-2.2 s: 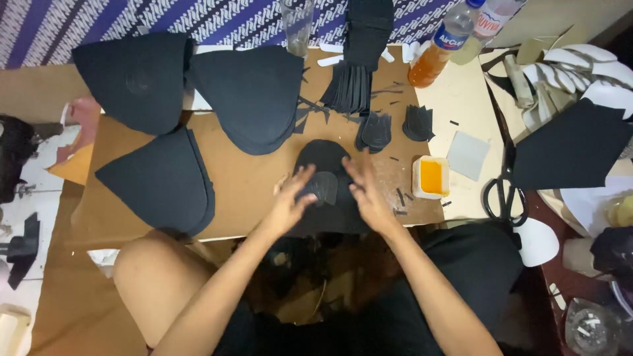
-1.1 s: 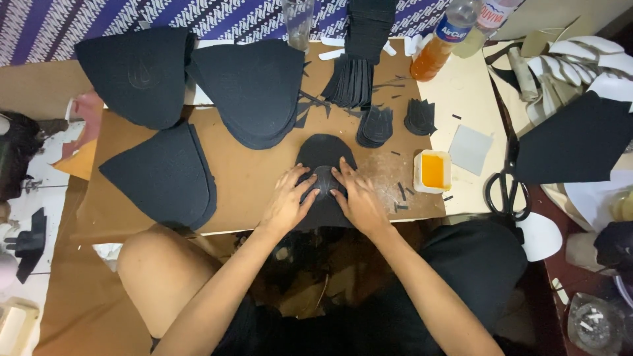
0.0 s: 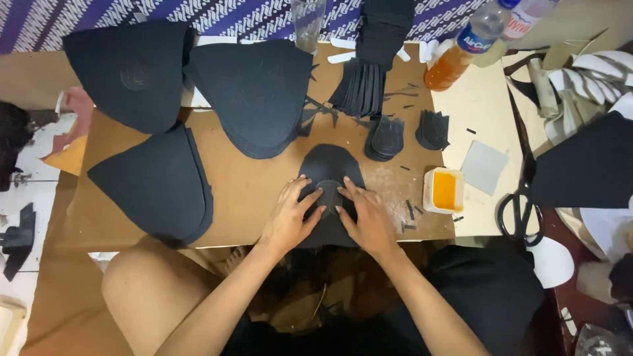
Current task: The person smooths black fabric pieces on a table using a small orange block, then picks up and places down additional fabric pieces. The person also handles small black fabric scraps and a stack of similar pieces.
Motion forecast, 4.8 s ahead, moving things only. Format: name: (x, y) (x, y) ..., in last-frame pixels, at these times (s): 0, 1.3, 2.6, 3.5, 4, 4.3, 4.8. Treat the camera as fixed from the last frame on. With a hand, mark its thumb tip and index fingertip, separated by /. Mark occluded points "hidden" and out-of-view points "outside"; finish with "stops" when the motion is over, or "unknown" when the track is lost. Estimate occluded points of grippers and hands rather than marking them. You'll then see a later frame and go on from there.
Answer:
left hand: (323, 208)/(322, 191) (322, 202)/(322, 190) (322, 213)/(323, 184) (324, 210)/(332, 187) (325, 210)/(332, 186) (322, 213)/(329, 186) (329, 232)/(327, 202)
right hand: (339, 209)/(345, 176) (332, 201)/(332, 171) (317, 227)/(329, 189) (324, 213)/(338, 177) (317, 256)/(330, 211) (322, 211)/(338, 177) (328, 230)/(332, 193)

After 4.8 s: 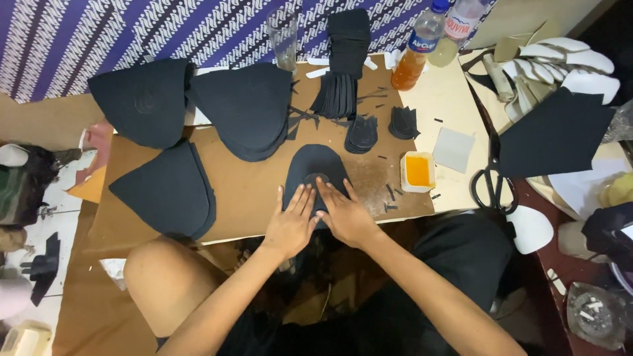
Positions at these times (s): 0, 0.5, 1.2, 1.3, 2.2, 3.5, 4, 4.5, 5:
black rounded fabric panel: (318, 189) (318, 189) (318, 189) (318, 189) (318, 189) (316, 186) (320, 196) (311, 215) (173, 144)
small black notched patch: (316, 186) (316, 186) (316, 186) (316, 186) (316, 186) (318, 188) (320, 207) (314, 221) hidden
left hand: (319, 218)/(315, 193) (323, 220)/(317, 196) (323, 215)/(315, 196) (323, 213)/(315, 193) (314, 212)/(314, 192) (312, 187)/(306, 173) (318, 199)/(308, 205) (307, 220)/(300, 188) (150, 146)/(161, 154)
right hand: (317, 215)/(317, 182) (325, 221)/(318, 191) (325, 197)/(320, 164) (327, 198)/(320, 166) (332, 222)/(321, 192) (325, 184)/(361, 148) (318, 201)/(347, 162) (324, 194)/(358, 147) (346, 181)/(372, 148)

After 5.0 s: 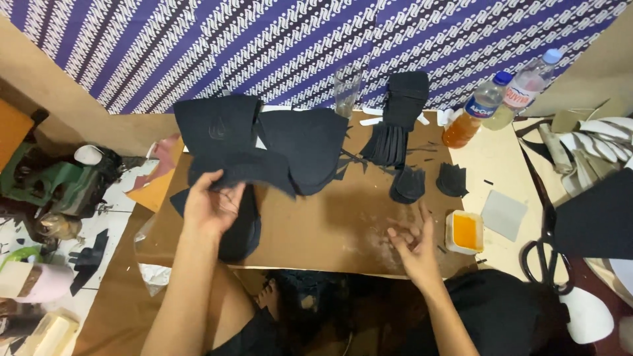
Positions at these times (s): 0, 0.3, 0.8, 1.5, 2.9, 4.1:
black rounded fabric panel: (240, 171) (194, 109) (213, 125) stops
black rounded fabric panel: (305, 145) (305, 145) (305, 145) (303, 143) (353, 236) (352, 236)
left hand: (220, 170)/(225, 177) (165, 105)/(172, 93) (222, 131)/(227, 134) (304, 149)/(274, 145) (354, 236)/(336, 226) (336, 244)/(340, 214)
right hand: (392, 230)/(422, 201) (393, 231)/(424, 200) (393, 228)/(424, 195) (431, 244)/(444, 223) (472, 242)/(476, 246) (361, 238)/(350, 226)

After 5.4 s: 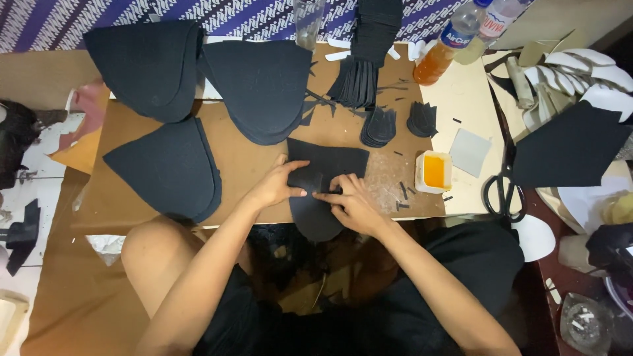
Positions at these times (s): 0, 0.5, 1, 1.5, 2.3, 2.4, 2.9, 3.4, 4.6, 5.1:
left hand: (306, 195)/(309, 165) (306, 195)/(310, 164) (307, 196)/(308, 164) (306, 196)/(308, 164) (307, 195)/(308, 164) (306, 196)/(308, 164) (306, 196)/(308, 164) (305, 183)/(306, 158) (311, 189)/(310, 164) (310, 189)/(309, 164)
right hand: (334, 203)/(318, 199) (350, 190)/(333, 175) (336, 199)/(328, 175) (334, 210)/(328, 187) (335, 205)/(327, 184) (335, 201)/(328, 180) (336, 207)/(331, 186) (419, 178)/(419, 165) (367, 191)/(352, 169) (346, 173)/(330, 164)

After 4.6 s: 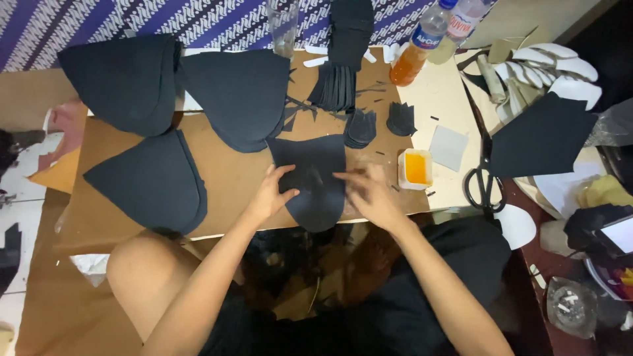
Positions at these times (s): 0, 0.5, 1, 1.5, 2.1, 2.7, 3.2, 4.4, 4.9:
right hand: (352, 190)/(335, 170) (331, 174)/(315, 167) (336, 198)/(322, 192) (328, 187)/(315, 176) (321, 201)/(309, 190) (322, 187)/(311, 180) (334, 197)/(321, 190) (327, 183)/(314, 173) (320, 196)/(306, 189)

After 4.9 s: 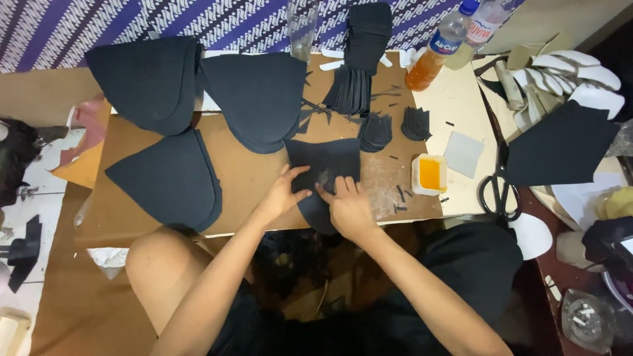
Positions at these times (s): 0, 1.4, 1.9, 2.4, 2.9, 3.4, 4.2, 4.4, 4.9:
black rounded fabric panel: (324, 182) (324, 182) (324, 182) (326, 183) (298, 189) (324, 187) (321, 188) (320, 188) (319, 182)
small black notched patch: (416, 123) (416, 123) (416, 123) (416, 123) (416, 123) (416, 123) (414, 125) (419, 118) (346, 169)
left hand: (308, 193)/(308, 169) (310, 193)/(309, 168) (311, 193)/(310, 168) (306, 185)/(295, 145) (317, 163)/(329, 165) (338, 179)/(344, 174) (293, 207)/(281, 201) (293, 205)/(278, 196) (342, 173)/(340, 173)
right hand: (333, 198)/(319, 192) (342, 198)/(333, 201) (344, 199)/(332, 200) (391, 173)/(393, 148) (467, 150)/(485, 124) (412, 127)/(421, 91) (406, 126)/(410, 90) (411, 112)/(424, 77) (361, 154)/(379, 144)

